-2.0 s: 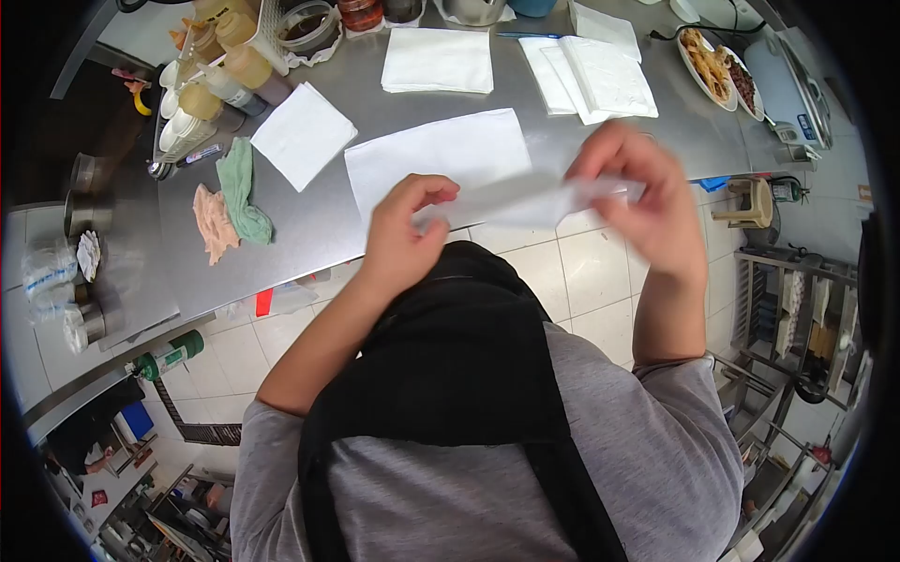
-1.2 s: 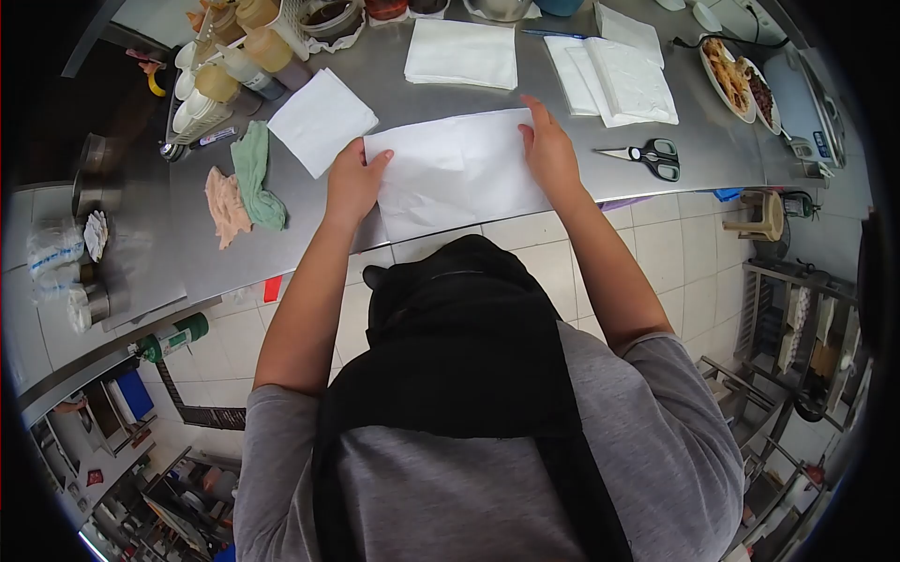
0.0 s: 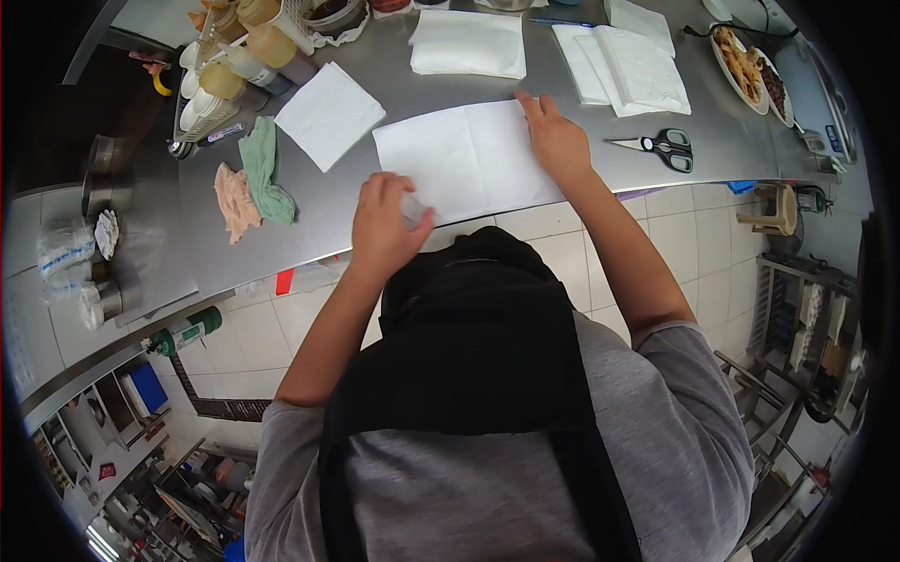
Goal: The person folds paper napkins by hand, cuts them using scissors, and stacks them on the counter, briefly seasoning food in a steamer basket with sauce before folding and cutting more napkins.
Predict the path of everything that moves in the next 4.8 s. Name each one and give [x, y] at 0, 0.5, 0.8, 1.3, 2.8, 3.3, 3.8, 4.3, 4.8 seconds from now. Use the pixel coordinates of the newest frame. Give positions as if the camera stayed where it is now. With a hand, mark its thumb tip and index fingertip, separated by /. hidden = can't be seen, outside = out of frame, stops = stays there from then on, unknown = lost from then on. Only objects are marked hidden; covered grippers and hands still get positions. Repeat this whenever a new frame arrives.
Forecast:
small white napkin sheet: [468, 39] [468, 39] [468, 39] [468, 39] [468, 39] outside [347, 9] [567, 94] [566, 87]
left hand: [423, 212]/[408, 185] [404, 196]/[421, 169] [415, 210]/[423, 180] [392, 215]/[410, 193] [451, 182]/[424, 127] [470, 183]/[457, 133] [428, 118]/[348, 62] [575, 210]/[558, 110] [519, 103]/[516, 92]
right hand: [533, 121]/[523, 95] [535, 122]/[523, 96] [532, 119]/[523, 96] [533, 117]/[527, 97] [504, 144]/[518, 102] [479, 19]/outside [480, 58]/[480, 49] [635, 100]/[625, 101] [626, 86]/[647, 74]

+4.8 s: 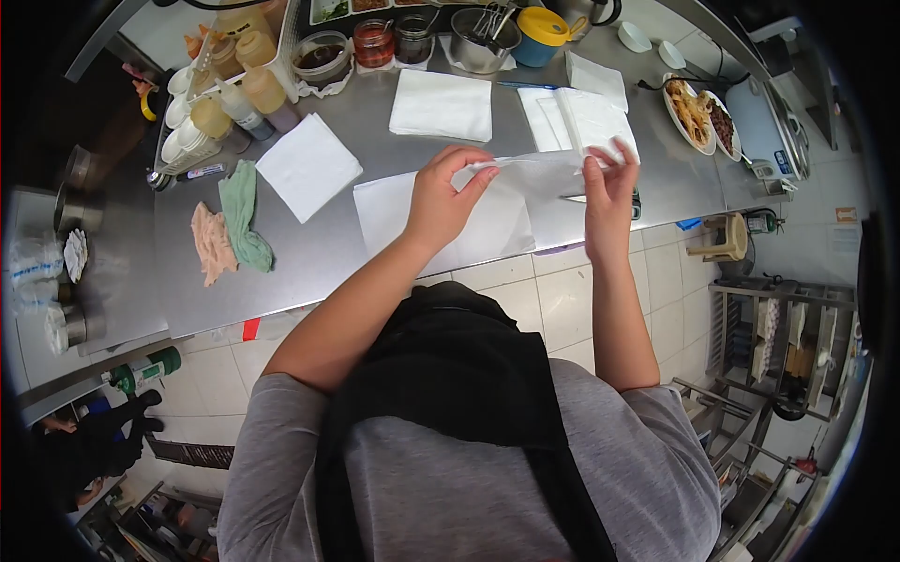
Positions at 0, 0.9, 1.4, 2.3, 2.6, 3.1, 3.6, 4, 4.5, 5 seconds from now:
small white napkin sheet: [537, 166] [436, 107] stops
white paper napkin: [309, 166] [309, 166] [309, 166] [309, 166] [307, 158] [311, 157] [310, 156] [312, 162] [313, 200] [400, 213]
left hand: [490, 170]/[488, 160] [402, 92]/[391, 87] [407, 87]/[392, 81] [343, 183]/[338, 174] [343, 171]/[342, 167] [326, 172]/[327, 170] [337, 182]/[332, 176] [314, 170]/[319, 167] [283, 183]/[274, 168] [349, 199]/[343, 180]
right hand: [584, 154]/[602, 140] [483, 89]/[486, 94] [487, 92]/[493, 90] [386, 232]/[370, 203] [392, 239]/[375, 210] [389, 242]/[370, 209] [388, 251]/[367, 210] [380, 233]/[364, 185] [309, 160]/[289, 128] [399, 161]/[388, 122]

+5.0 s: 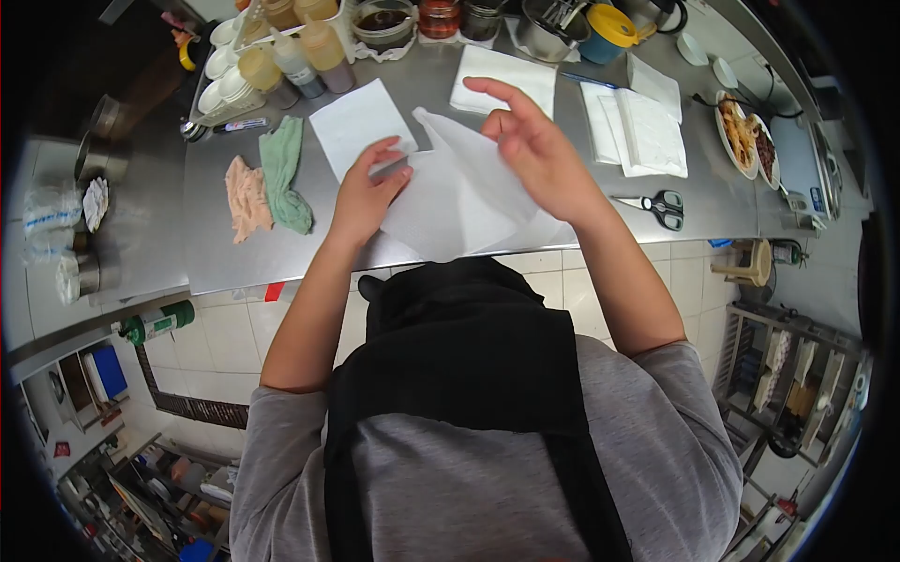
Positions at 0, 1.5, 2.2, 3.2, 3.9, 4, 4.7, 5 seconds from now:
stack of large white napkins: [541, 232] [541, 232] [541, 232] [541, 232] [508, 200] stops
white paper napkin: [457, 190] [519, 185] [497, 197] [493, 194] hidden hidden hidden hidden
white paper napkin: [360, 124] [360, 124] [360, 124] [360, 124] [364, 121] [373, 121] [535, 195] [507, 207]
left hand: [406, 168]/[399, 148] [445, 180]/[444, 170] [430, 171]/[421, 149] [465, 200]/[459, 157] [387, 142]/[385, 138] [380, 140]/[380, 139] [406, 186]/[401, 166] [435, 192]/[424, 188]
right hand: [481, 138]/[470, 95] [590, 184]/[601, 147] [567, 176]/[578, 144] [525, 182]/[541, 148] [467, 237]/[457, 195] [468, 232]/[462, 186] [576, 190]/[609, 108] [565, 175]/[586, 139]

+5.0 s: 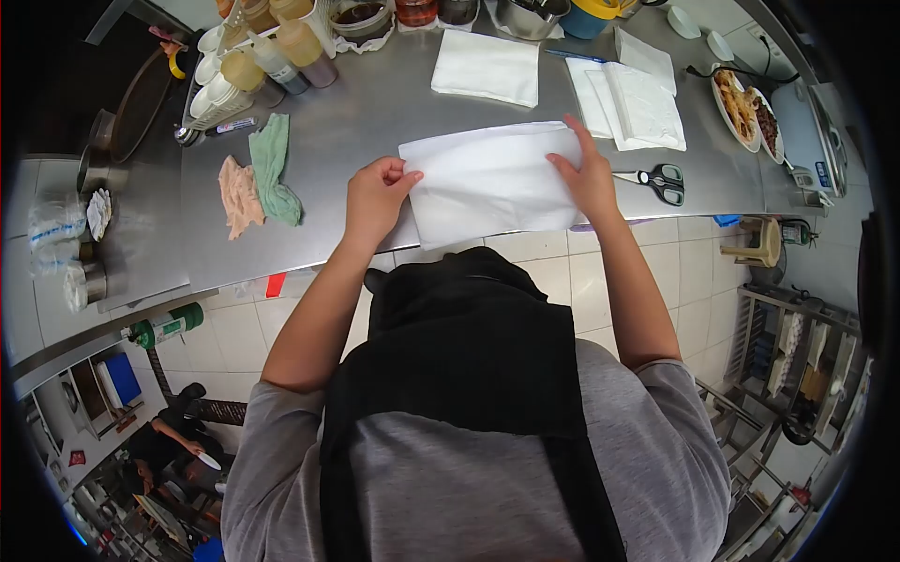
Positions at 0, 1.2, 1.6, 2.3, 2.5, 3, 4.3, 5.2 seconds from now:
black-handled scissors: [654, 181] [654, 181] [660, 186] [617, 236] [524, 291] [441, 261] [421, 230] [414, 225]
stack of large white napkins: [478, 135] [478, 135] [497, 178] [451, 161] [445, 161] [440, 161] [433, 166] [429, 174]
left hand: [418, 175]/[408, 172] [480, 197]/[472, 152] [491, 237]/[512, 189] [442, 205]/[464, 171] [443, 210]/[449, 196] [440, 208]/[444, 202] [439, 210]/[443, 203] unknown
right hand: [552, 150]/[570, 111] [505, 168]/[513, 128] [676, 199]/[676, 175] [624, 268]/[627, 256] [531, 330]/[529, 310] [463, 281]/[458, 301] [454, 245]/[458, 268] [449, 242]/[454, 263]

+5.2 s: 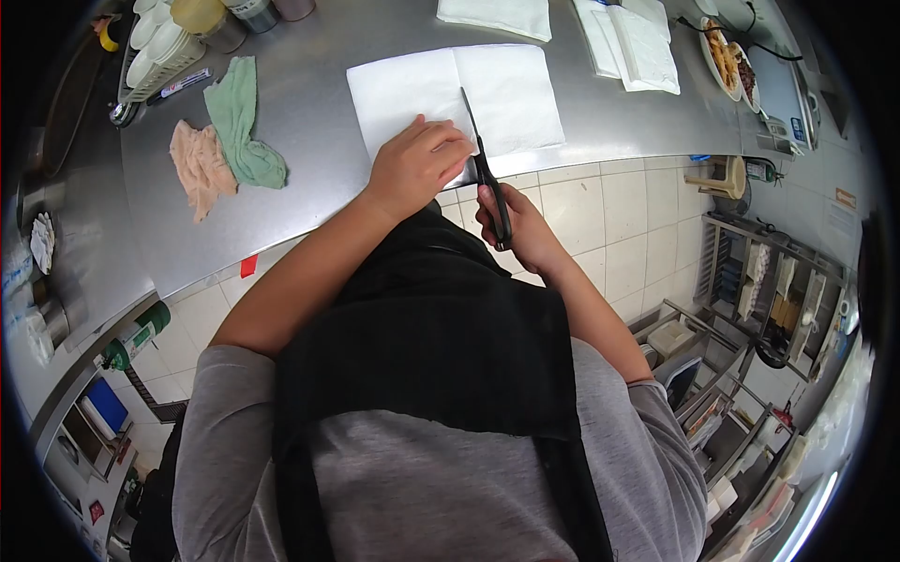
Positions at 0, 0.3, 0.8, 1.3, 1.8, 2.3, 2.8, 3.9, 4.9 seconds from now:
black-handled scissors: [485, 171] [488, 167] [488, 186] [484, 168] [482, 168] [478, 159] [474, 149] [465, 131] [618, 107]
stack of large white napkins: [456, 110] [456, 113] [454, 126] [452, 125] [451, 127] [451, 127] [450, 125] [445, 121] [403, 158]
right hand: [480, 186]/[479, 208] [481, 173]/[475, 196] [492, 202]/[488, 225] [486, 183]/[482, 207] [482, 185]/[480, 207] [477, 174]/[478, 195] [469, 162]/[472, 185] [460, 138]/[470, 168] [564, 120]/[592, 93]

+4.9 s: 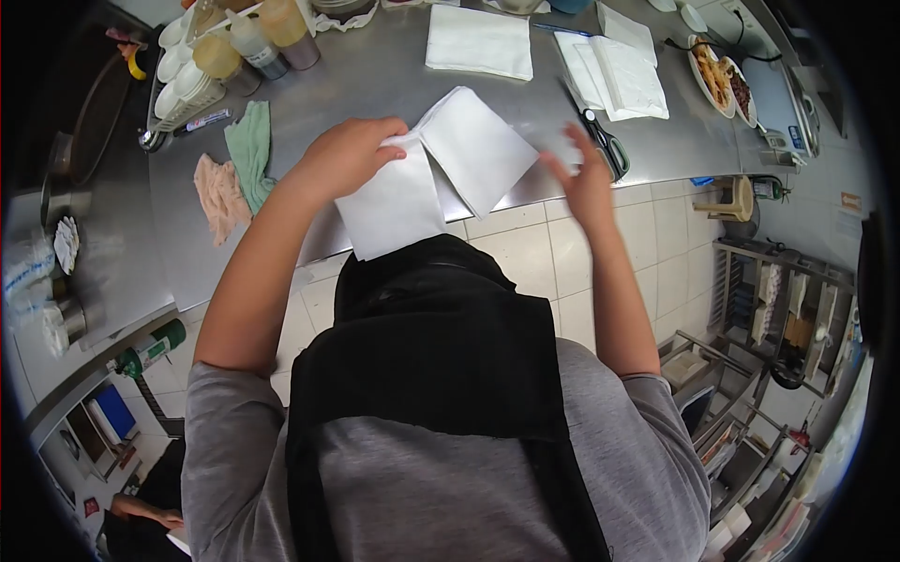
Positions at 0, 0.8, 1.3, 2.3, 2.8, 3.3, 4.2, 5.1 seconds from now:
stack of large white napkins: [394, 197] [424, 175] [470, 147] [465, 149] [462, 153] [468, 143] [482, 35] [485, 39]
left hand: [397, 153]/[396, 140] [400, 124]/[409, 110] [454, 106]/[446, 97] [461, 130]/[432, 91] [423, 149]/[426, 113] [435, 134]/[436, 110] [431, 20]/[420, 17] [597, 77]/[593, 65]
right hand: [542, 154]/[569, 127] [552, 174]/[466, 146] [498, 158]/[526, 145] [477, 167]/[520, 130] [484, 171]/[494, 143] [484, 153]/[491, 140] [521, 33]/[535, 27] [629, 87]/[648, 83]

